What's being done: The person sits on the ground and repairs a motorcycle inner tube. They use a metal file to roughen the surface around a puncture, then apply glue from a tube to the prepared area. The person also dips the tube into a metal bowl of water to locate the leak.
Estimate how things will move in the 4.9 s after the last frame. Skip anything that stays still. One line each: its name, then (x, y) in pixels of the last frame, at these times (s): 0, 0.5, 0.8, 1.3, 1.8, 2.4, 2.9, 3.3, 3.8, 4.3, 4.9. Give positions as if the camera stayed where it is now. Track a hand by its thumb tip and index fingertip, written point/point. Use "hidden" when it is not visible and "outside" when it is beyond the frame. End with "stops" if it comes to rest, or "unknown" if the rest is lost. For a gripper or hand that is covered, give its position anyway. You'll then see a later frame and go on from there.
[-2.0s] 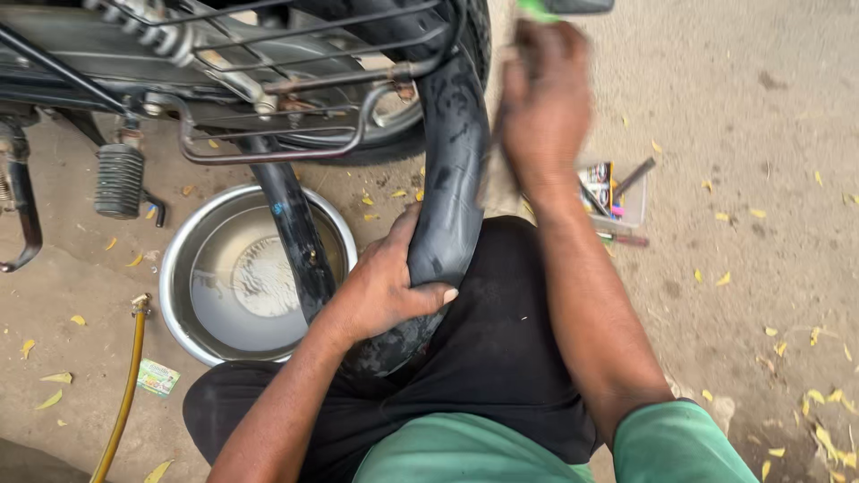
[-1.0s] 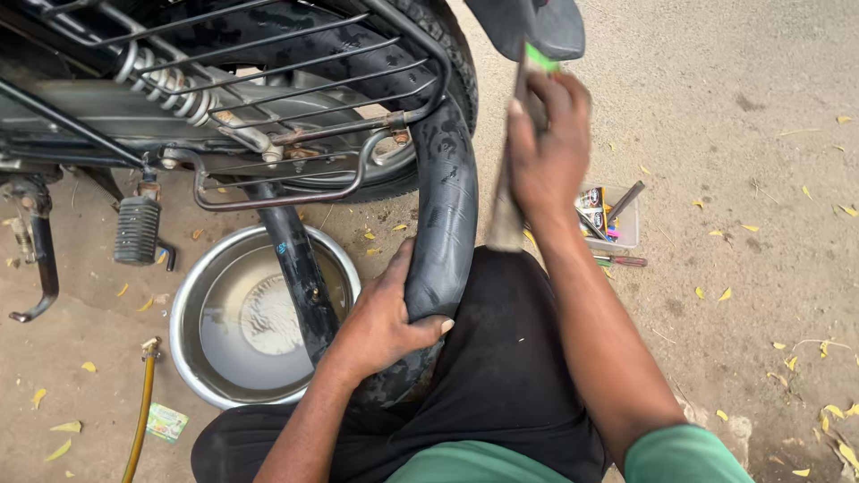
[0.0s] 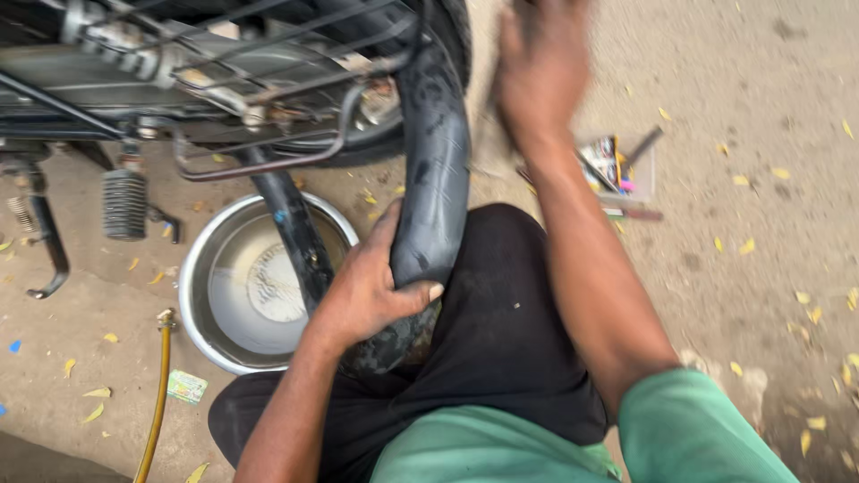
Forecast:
black rubber inner tube: (438, 188) (441, 190) (420, 185) (430, 196) (460, 204) (451, 183) (460, 144) (306, 247) (470, 132) (483, 174) (482, 167)
flat sanding file with green end: (499, 81) (524, 113) (524, 193) (511, 176) (578, 174) (566, 229) (552, 210) (543, 196) (532, 182) (580, 199) (577, 135)
left hand: (437, 285)/(402, 182) (438, 292)/(412, 194) (393, 290)/(385, 196) (427, 301)/(392, 202) (457, 305)/(439, 219) (470, 280)/(424, 209) (493, 270)/(463, 212) (483, 258)/(447, 209) (488, 263)/(449, 190) (485, 270)/(465, 185) (490, 267)/(456, 177)
right hand: outside (517, 62)/(542, 35) (527, 181)/(532, 154) (473, 126)/(496, 81) (528, 158)/(550, 128) (566, 211)/(562, 178) (464, 169)/(466, 134) unknown

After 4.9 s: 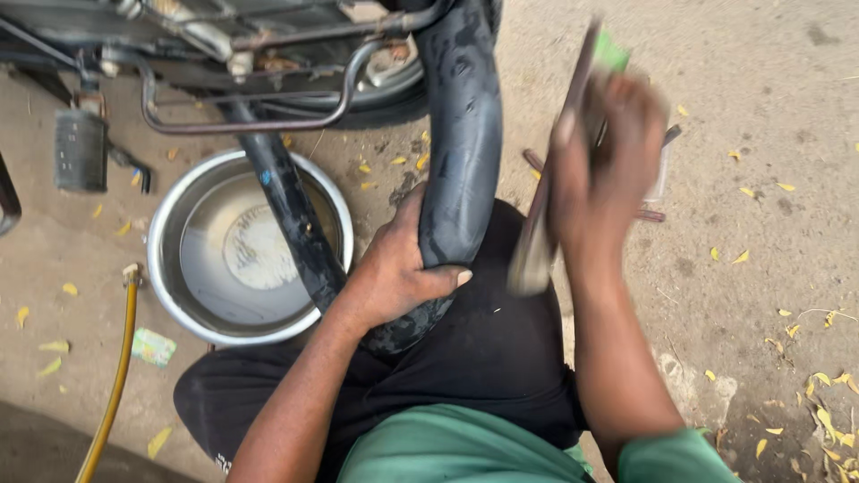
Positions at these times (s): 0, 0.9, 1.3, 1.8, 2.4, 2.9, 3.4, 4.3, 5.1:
black rubber inner tube: (464, 168) (462, 168) (453, 174) (448, 176) (454, 175) (457, 150) (454, 172) (452, 171) (462, 162)
flat sanding file with green end: (564, 161) (608, 285) (615, 275) (590, 265) stops
small green-handled screwdriver: (611, 221) (611, 221) (611, 221) (611, 221) (594, 230) (574, 239) (670, 216) hidden hidden
clear plastic box of repair supplies: (615, 169) (615, 169) (615, 169) (615, 169) (615, 169) (615, 169) (615, 169) (612, 204) (597, 213)
long flat metal file: (659, 149) (659, 149) (659, 149) (659, 149) (659, 149) (659, 149) (659, 149) (672, 209) (667, 219)
left hand: (463, 279)/(435, 175) (474, 282)/(445, 193) (467, 292)/(435, 200) (462, 292)/(427, 198) (474, 297)/(431, 206) (462, 270)/(434, 179) (469, 274)/(434, 187) (472, 286)/(430, 198) (482, 282)/(425, 190)
right hand: (551, 102)/(578, 56) (579, 270)/(606, 252) (588, 272)/(616, 240) (624, 234)/(623, 232) (599, 236)/(611, 231) (582, 244)/(585, 242) (689, 194)/(689, 188) (610, 210)/(618, 216) (613, 224)/(628, 215)

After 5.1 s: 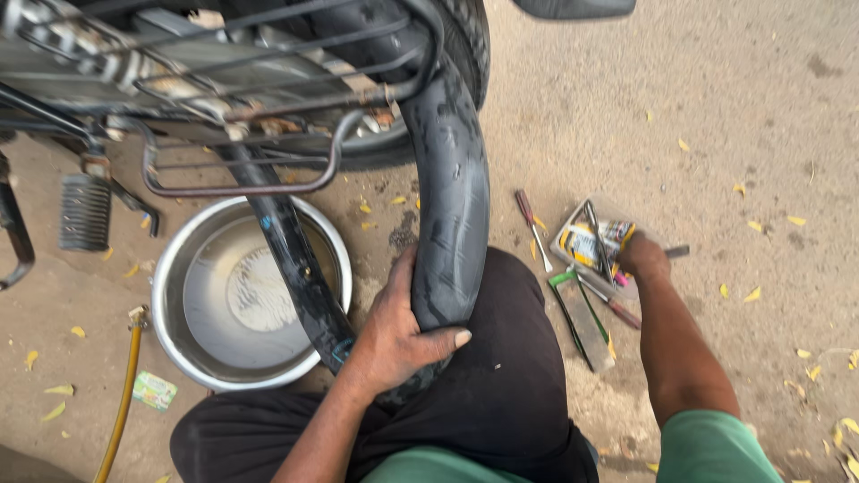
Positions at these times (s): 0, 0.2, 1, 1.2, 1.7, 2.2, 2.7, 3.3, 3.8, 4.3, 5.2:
black rubber inner tube: (454, 215) (449, 213) (472, 176) (478, 167) (430, 175) (456, 194) stops
small green-handled screwdriver: hidden hidden hidden hidden hidden (584, 312) (535, 351) (560, 279) (553, 248) (553, 242) (550, 239)
red and yellow glue tube: hidden hidden hidden hidden (612, 221) (523, 309) (547, 308) (571, 227) (562, 211) (555, 209) (553, 210)
small black glue cap: hidden hidden hidden hidden hidden (493, 300) (489, 319) hidden hidden hidden hidden
clear plastic box of repair supplies: (599, 246) (599, 255) (613, 259) (618, 261) (632, 265) stops
left hand: (471, 340)/(417, 239) (470, 339)/(417, 238) (490, 325)/(461, 241) (506, 315)/(470, 234) (458, 301)/(432, 233) (510, 366)/(494, 273) (497, 338)/(503, 310) (392, 253)/(391, 235) (423, 264)/(430, 253) stops
right hand: (616, 253)/(633, 243) (608, 269)/(621, 268) (542, 196)/(549, 194) (519, 190)/(526, 189) (615, 228)/(604, 225) (555, 331)/(543, 304) (573, 324)/(532, 290) (599, 232)/(573, 208) (596, 197)/(565, 193) (590, 192)/(557, 192) (588, 196)/(559, 191)

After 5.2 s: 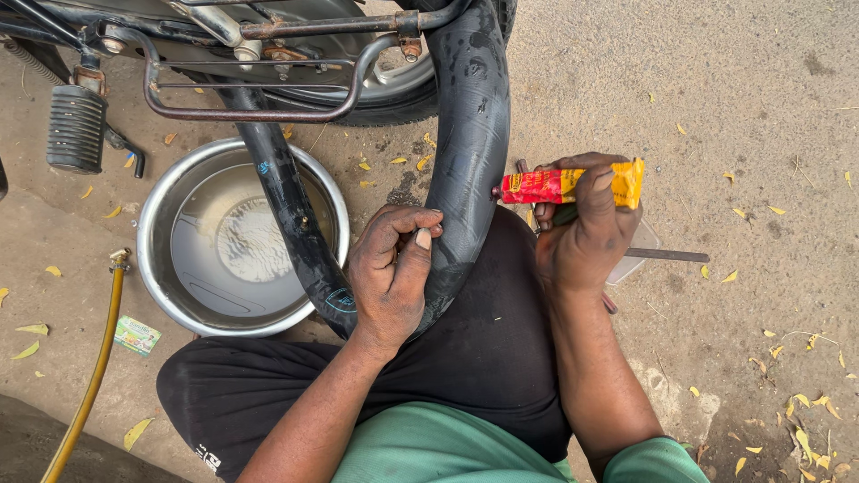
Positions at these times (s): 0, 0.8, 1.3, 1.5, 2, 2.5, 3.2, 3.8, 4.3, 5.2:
red and yellow glue tube: (569, 185) (566, 185) (567, 212) (596, 184) (565, 174) (565, 177) (555, 195) (576, 179) (564, 177) (581, 194)
left hand: (425, 232)/(436, 219) (424, 231)/(437, 219) (427, 231)/(439, 219) (426, 231)/(438, 219) (425, 232)/(436, 219) (424, 232)/(436, 219) (422, 231)/(435, 217) (426, 229)/(417, 209) (434, 233)/(422, 215) (433, 231)/(424, 214)
right hand: (609, 173)/(575, 166) (606, 169)/(572, 167) (548, 193)/(560, 188) (628, 165)/(597, 170) (619, 150)/(567, 157) (619, 156)/(571, 156) (576, 187)/(559, 165) (623, 165)/(581, 161) (616, 157)/(571, 155) (592, 182)/(577, 175)

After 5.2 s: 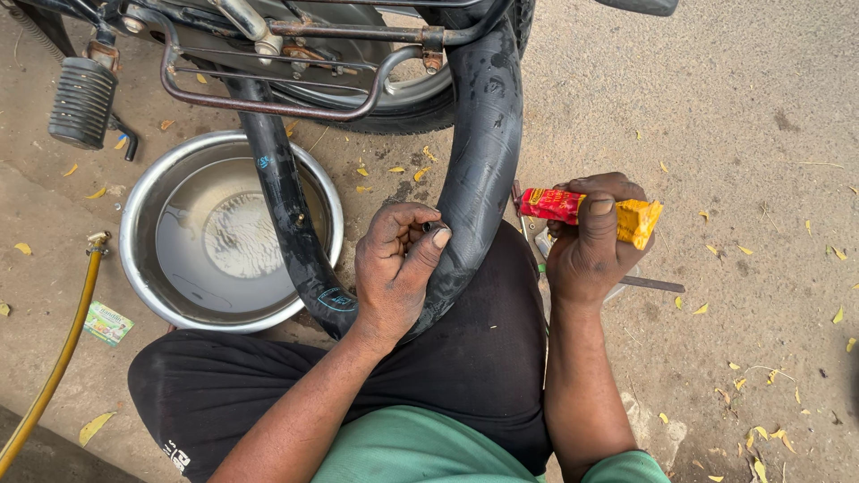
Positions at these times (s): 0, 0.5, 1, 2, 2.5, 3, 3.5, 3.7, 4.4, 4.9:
small green-handled screwdriver: hidden hidden hidden (501, 300) (575, 306) hidden hidden hidden hidden hidden
red and yellow glue tube: (588, 212) (571, 207) (572, 209) (521, 268) (471, 300) (495, 323) (490, 328) (488, 318) (498, 319) (497, 325)
small black glue cap: hidden hidden hidden (466, 269) (408, 248) (442, 290) (435, 291) (432, 280) (444, 284) (441, 289)
left hand: (444, 235)/(436, 218) (447, 237)/(436, 223) (453, 243)/(442, 226) (470, 274)/(472, 255) (421, 274)/(434, 232) (475, 317)/(467, 266) (464, 317)/(457, 266) (464, 313)/(454, 264) (477, 319)/(464, 271) (469, 319)/(457, 269)
right hand: (601, 201)/(585, 194) (597, 192)/(573, 185) (587, 204)/(572, 190) (565, 263)/(524, 249) (539, 327)/(534, 270) (503, 248)/(487, 221) (505, 241)/(494, 220) (498, 241)/(485, 218) (493, 241)/(482, 219) (506, 268)/(504, 247)

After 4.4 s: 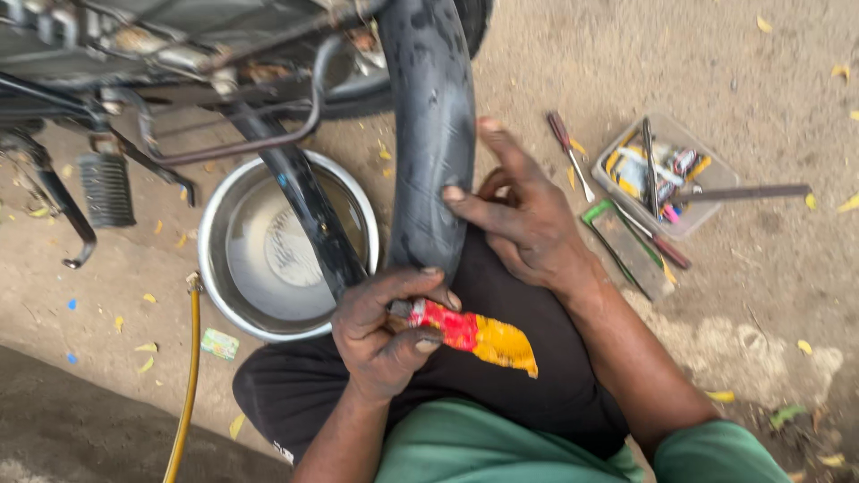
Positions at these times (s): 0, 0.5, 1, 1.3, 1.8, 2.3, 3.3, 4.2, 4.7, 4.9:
small green-handled screwdriver: hidden hidden hidden (556, 329) (540, 277) (525, 231) (526, 233) (526, 221) stops
red and yellow glue tube: (474, 334) (479, 337) (569, 330) (576, 289) (544, 169) (528, 177) (537, 181) (524, 191) (519, 201) (524, 195)
small black glue cap: (400, 310) (400, 314) (461, 335) (475, 317) hidden hidden (392, 270) (395, 268) (399, 266) (401, 262)
left hand: (437, 347)/(433, 280) (431, 347)/(427, 278) (451, 367)/(483, 294) (486, 328)/(482, 279) (387, 272)/(389, 242) (397, 279)/(389, 254) (402, 280)/(399, 258) (402, 280)/(400, 257) (408, 274)/(401, 254) (410, 271)/(401, 248)
right hand: (490, 214)/(450, 207) (509, 244)/(486, 232) (577, 365)/(528, 295) (605, 302)/(573, 265) (557, 171)/(550, 163) (534, 180)/(532, 164) (561, 187)/(553, 161) (589, 160)/(540, 164) (574, 181)/(535, 176) (580, 175)/(545, 169)

